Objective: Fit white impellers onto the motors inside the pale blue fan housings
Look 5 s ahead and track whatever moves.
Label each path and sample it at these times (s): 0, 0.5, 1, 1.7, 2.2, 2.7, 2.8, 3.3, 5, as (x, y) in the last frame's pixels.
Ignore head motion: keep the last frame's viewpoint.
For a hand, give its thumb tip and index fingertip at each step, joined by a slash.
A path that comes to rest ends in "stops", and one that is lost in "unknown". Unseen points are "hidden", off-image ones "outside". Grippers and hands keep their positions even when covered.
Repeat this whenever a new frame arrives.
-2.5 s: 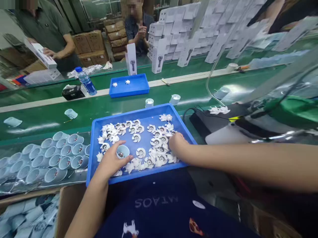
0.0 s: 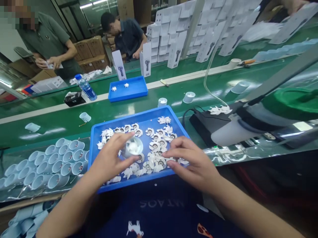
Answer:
pale blue fan housing: (133, 147) (140, 125) (175, 151) (164, 141) (167, 148) (216, 73) (165, 99) (169, 105) (198, 97)
white plastic impeller: (133, 146) (141, 122) (150, 129) (165, 140) (168, 147) hidden hidden hidden hidden
white dispenser with green lid: (258, 120) (258, 120) (258, 120) (258, 120) (258, 120) (258, 120) (258, 120) (258, 120) (259, 135)
left hand: (137, 156)/(138, 137) (143, 130)/(143, 123) (170, 161)/(182, 149) (160, 149)/(160, 129) (163, 157)/(170, 135) (147, 143)/(143, 124) (146, 144)/(146, 128) (148, 147)/(151, 134) (157, 150)/(149, 133)
right hand: (168, 160)/(164, 158) (187, 158)/(182, 161) (170, 149)/(155, 132) (180, 162)/(168, 145) (183, 148)/(168, 132) (175, 94)/(188, 67) (166, 101)/(165, 89) (167, 108)/(167, 102) (255, 152)/(237, 131)

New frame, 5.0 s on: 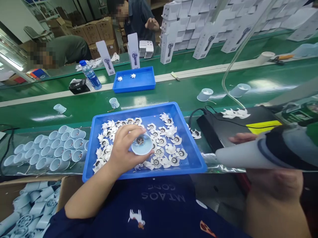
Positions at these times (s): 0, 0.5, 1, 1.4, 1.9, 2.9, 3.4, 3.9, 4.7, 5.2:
pale blue fan housing: (142, 145) (155, 154) (167, 182) (158, 178) (150, 167) (159, 174) (159, 175) (131, 146) (129, 146) (130, 142)
white dispenser with green lid: (278, 148) (309, 142) (282, 146) hidden hidden hidden (241, 98) (297, 142) stops
left hand: (154, 150)/(147, 132) (159, 157)/(162, 140) (189, 192)/(176, 168) (182, 188)/(165, 169) (174, 177)/(165, 157) (182, 189)/(166, 164) (171, 195)/(166, 148) (141, 149)/(135, 131) (136, 149)/(131, 132) (134, 147)/(129, 130)
right hand: (269, 167)/(251, 140) outside/(281, 120) unknown

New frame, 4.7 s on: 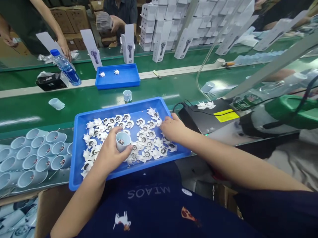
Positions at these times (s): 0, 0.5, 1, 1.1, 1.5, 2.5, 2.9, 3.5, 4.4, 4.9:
pale blue fan housing: (123, 141) (123, 137) (140, 149) (142, 151) (141, 149) (136, 109) (135, 98) stops
pale blue fan housing: (128, 96) (128, 96) (128, 96) (128, 96) (128, 96) (128, 96) (166, 81) (145, 154) (164, 172) (150, 164)
white plastic impeller: hidden hidden (155, 138) (155, 139) (143, 148) hidden hidden hidden hidden hidden
white dispenser with green lid: (258, 123) (258, 123) (258, 123) (258, 123) (258, 123) (258, 123) (258, 123) (275, 83) hidden (232, 100)
left hand: (130, 144)/(122, 128) (127, 143)/(120, 126) (143, 157)/(140, 134) (144, 159)/(143, 135) (145, 156)/(144, 137) (134, 92)/(131, 88) (148, 89)/(144, 88) (140, 161)/(142, 141) (180, 179)/(166, 166) (156, 179)/(152, 146)
right hand: (167, 129)/(164, 131) (164, 137)/(162, 138) (157, 135)/(151, 137) (158, 139)/(153, 137) (145, 151)/(142, 149) (225, 164)/(216, 166) (256, 145)/(257, 128) (271, 91)/(195, 89) unknown

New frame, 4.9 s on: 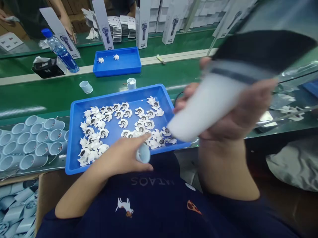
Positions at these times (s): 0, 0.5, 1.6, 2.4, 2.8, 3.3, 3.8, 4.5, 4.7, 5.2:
pale blue fan housing: (143, 153) (107, 135) (95, 128) (137, 144) (146, 144) (127, 70) (133, 80) stops
pale blue fan housing: (86, 87) (86, 87) (86, 87) (86, 87) (86, 87) (104, 85) (112, 84) (104, 129) (142, 150) (149, 173)
white plastic impeller: hidden hidden (150, 128) (142, 143) (151, 144) hidden hidden hidden hidden hidden
white dispenser with green lid: (243, 69) (287, 102) (287, 102) (287, 102) (287, 102) (287, 102) (287, 102) (267, 118) hidden hidden
left hand: (149, 168)/(149, 135) (116, 134)/(109, 124) (104, 132)/(89, 118) (144, 152)/(142, 133) (152, 155)/(153, 133) (122, 82)/(121, 70) (113, 86)/(111, 81) (109, 136)/(104, 113) (142, 157)/(143, 133) (169, 175)/(153, 163)
right hand: (270, 84)/(202, 68) (157, 139)/(154, 137) (152, 130)/(150, 127) (144, 145)/(142, 139) (153, 143)/(148, 143) (187, 140)/(181, 143) (228, 143)/(218, 139) (259, 133)/(234, 103) unknown

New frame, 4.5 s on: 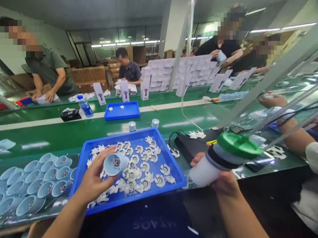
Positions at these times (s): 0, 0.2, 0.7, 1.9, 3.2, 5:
pale blue fan housing: (115, 164) (141, 182) (145, 198) (116, 176) (132, 180) (127, 135)
white dispenser with green lid: (222, 159) (207, 137) (162, 155) (202, 144) (202, 144) (204, 161)
left hand: (116, 171)/(114, 152) (142, 195)/(142, 169) (165, 211)/(151, 199) (122, 179)/(117, 168) (140, 196)/(138, 174) (69, 156)/(62, 144)
right hand: (224, 171)/(207, 147) (223, 155)/(189, 138) (171, 165)/(150, 158) (151, 175)/(150, 174) (143, 187)/(140, 179) (194, 165)/(196, 156)

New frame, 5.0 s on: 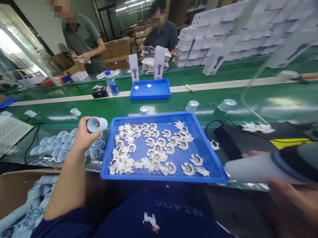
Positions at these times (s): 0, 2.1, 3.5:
pale blue fan housing: (94, 125) (141, 151) (147, 167)
white dispenser with green lid: (288, 165) outside outside
left hand: (101, 128)/(94, 118) (150, 155)/(143, 143) (152, 177)/(148, 150)

